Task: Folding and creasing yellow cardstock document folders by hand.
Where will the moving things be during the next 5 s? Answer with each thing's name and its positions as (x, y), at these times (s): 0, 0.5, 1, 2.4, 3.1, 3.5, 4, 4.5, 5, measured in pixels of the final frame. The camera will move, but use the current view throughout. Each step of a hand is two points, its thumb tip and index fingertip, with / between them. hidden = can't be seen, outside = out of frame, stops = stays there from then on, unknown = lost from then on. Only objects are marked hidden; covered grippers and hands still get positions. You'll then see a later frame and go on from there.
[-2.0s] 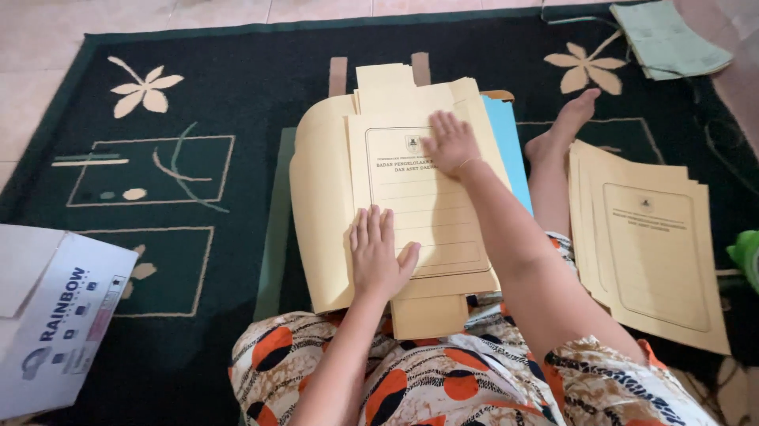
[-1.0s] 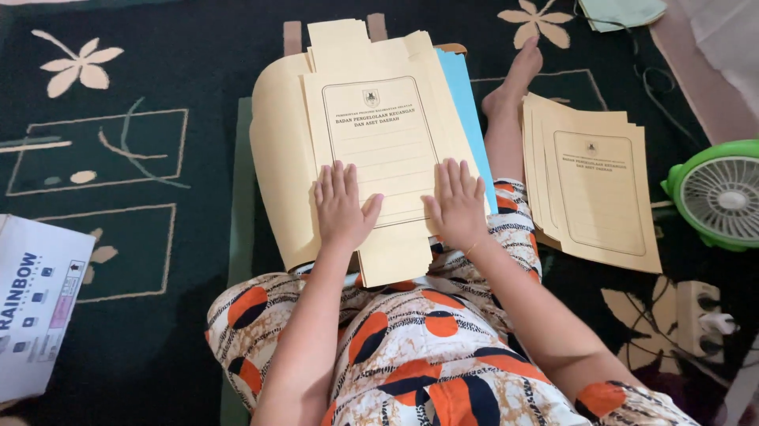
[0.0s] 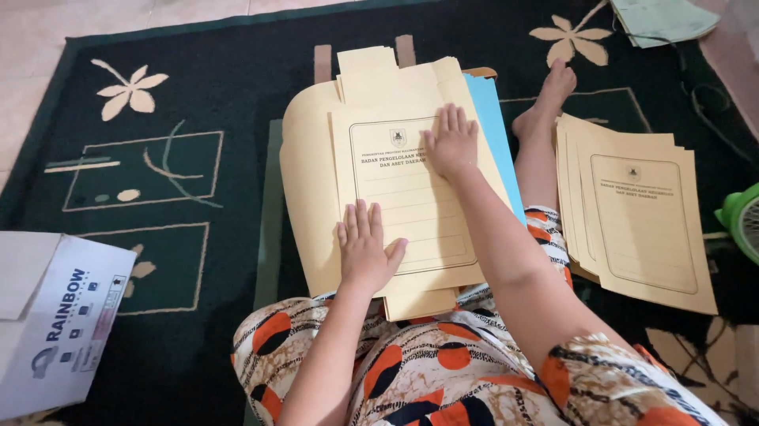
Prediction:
left hand: (403, 240)/(375, 207) (413, 191)/(390, 167) (385, 131)/(358, 113) (416, 153)/(402, 131) (374, 148)/(349, 128) (387, 221)/(360, 194) (431, 240)/(410, 207) (403, 135)/(386, 114) (374, 177)/(350, 153)
right hand: (427, 129)/(441, 111) (432, 170)/(443, 147) stops

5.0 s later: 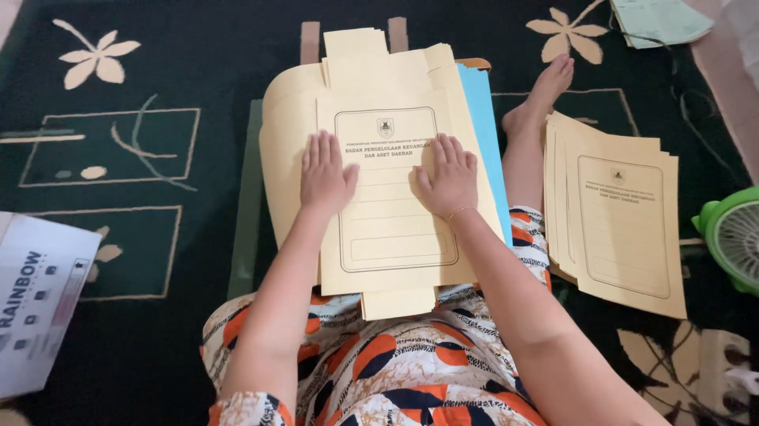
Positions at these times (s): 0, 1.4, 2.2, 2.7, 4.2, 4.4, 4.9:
yellow printed cardstock folder: (394, 187) (395, 187) (395, 185) (396, 188) (595, 217) (629, 230) (629, 230)
yellow printed cardstock folder: (287, 160) (287, 160) (287, 160) (287, 160) (287, 160) (287, 160) (375, 162)
left hand: (356, 166)/(333, 139) (364, 115)/(345, 94) (369, 243)/(347, 211) (372, 243)/(350, 211) (531, 281)/(538, 260) (491, 257)/(495, 233) (378, 233)/(347, 200)
right hand: (418, 167)/(432, 143) (418, 166)/(432, 142) (419, 165)/(431, 142) (428, 222)/(441, 189) (614, 300)/(645, 311) (568, 263)/(582, 252) (450, 230)/(492, 203)

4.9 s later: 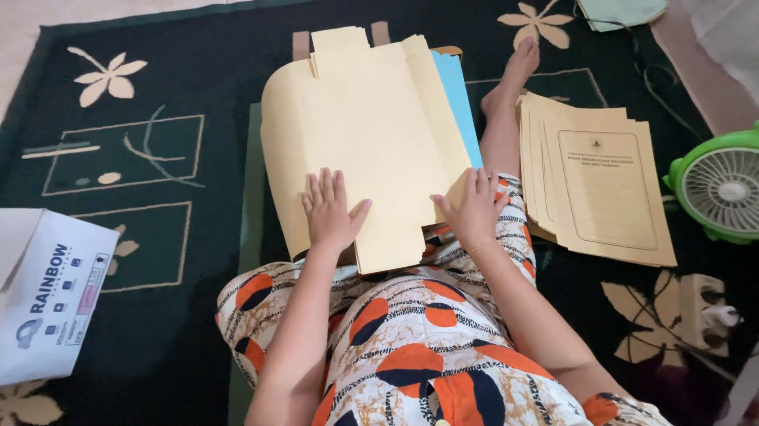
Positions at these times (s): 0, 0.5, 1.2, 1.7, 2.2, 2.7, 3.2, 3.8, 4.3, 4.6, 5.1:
right hand: (434, 195)/(471, 170) (451, 186)/(463, 164) (393, 173)/(418, 148) (374, 86)/(395, 70) (385, 135)/(407, 114) (401, 257)/(420, 188) (406, 267)/(421, 191) (394, 206)/(415, 177) (357, 206)/(364, 176) (356, 163)/(370, 134) (350, 79)/(362, 63)

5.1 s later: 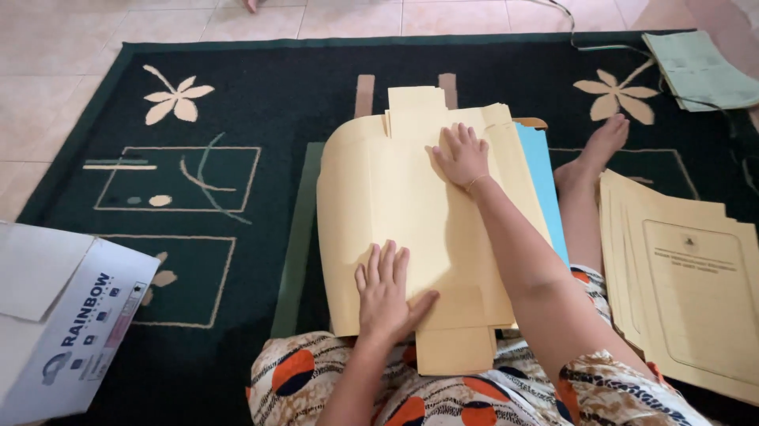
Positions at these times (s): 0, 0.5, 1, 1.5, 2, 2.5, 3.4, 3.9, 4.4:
yellow printed cardstock folder: (427, 219) (424, 222) (423, 223) (430, 222) (435, 224) (439, 229) (451, 223) stops
left hand: (438, 293)/(406, 251) (437, 290)/(405, 250) (437, 292)/(406, 252) (363, 272)/(337, 258) (384, 272)/(341, 268) (395, 276)/(326, 251) (510, 352)/(517, 326) (423, 315)/(435, 276) (457, 306)/(433, 265)
right hand: (429, 146)/(442, 129) (430, 149)/(438, 140) (383, 177)/(394, 151) (468, 244)/(463, 224) (482, 252)/(498, 224) (482, 253)/(498, 223) (499, 252)/(504, 226) (561, 238)/(535, 218) (532, 240)/(520, 224)

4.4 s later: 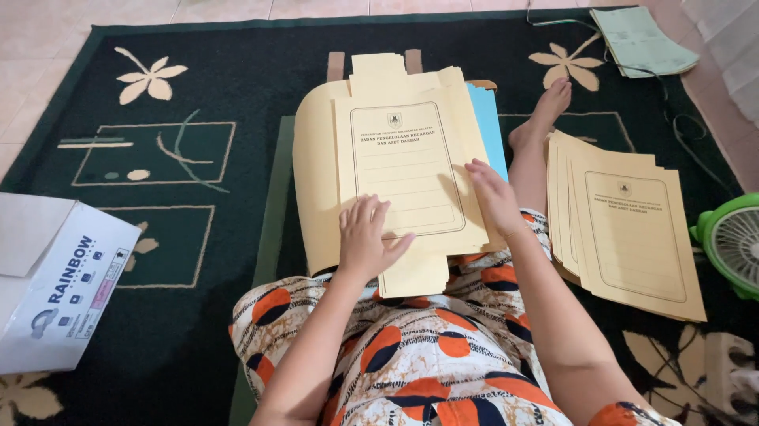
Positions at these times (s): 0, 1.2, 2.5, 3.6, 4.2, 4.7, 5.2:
left hand: (411, 236)/(389, 204) (398, 198)/(371, 174) (398, 199)/(371, 176) (395, 196)/(369, 173) (384, 193)/(370, 173) stops
right hand: (474, 176)/(465, 165) (412, 134)/(433, 117) (392, 146)/(400, 125) (424, 198)/(442, 173) (398, 199)/(403, 174) (402, 118)/(409, 101) (430, 142)/(441, 123)

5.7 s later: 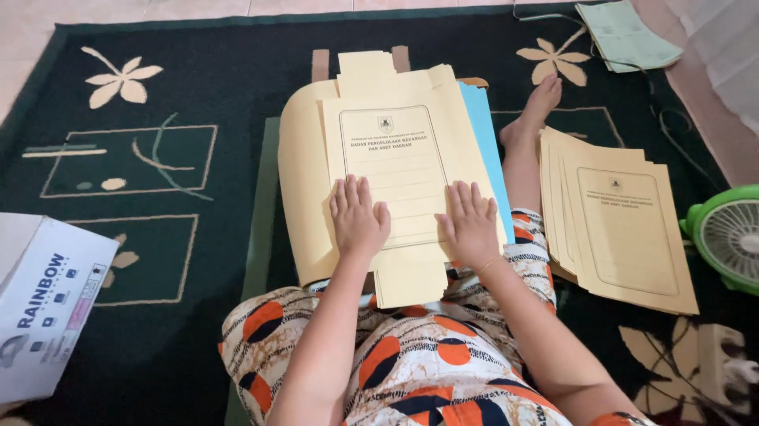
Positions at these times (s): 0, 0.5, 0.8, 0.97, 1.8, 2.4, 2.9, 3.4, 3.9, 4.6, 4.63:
left hand: (383, 206)/(364, 182) (381, 206)/(362, 182) (396, 179)/(370, 155) (392, 146)/(371, 125) (369, 187)/(340, 166) (408, 217)/(391, 191) (376, 130)/(357, 111) (355, 159)/(332, 140) (366, 234)/(344, 209) (400, 181)/(382, 157) (398, 172)/(380, 150)
right hand: (440, 215)/(449, 187) (417, 201)/(422, 175) (421, 193)/(431, 168) stops

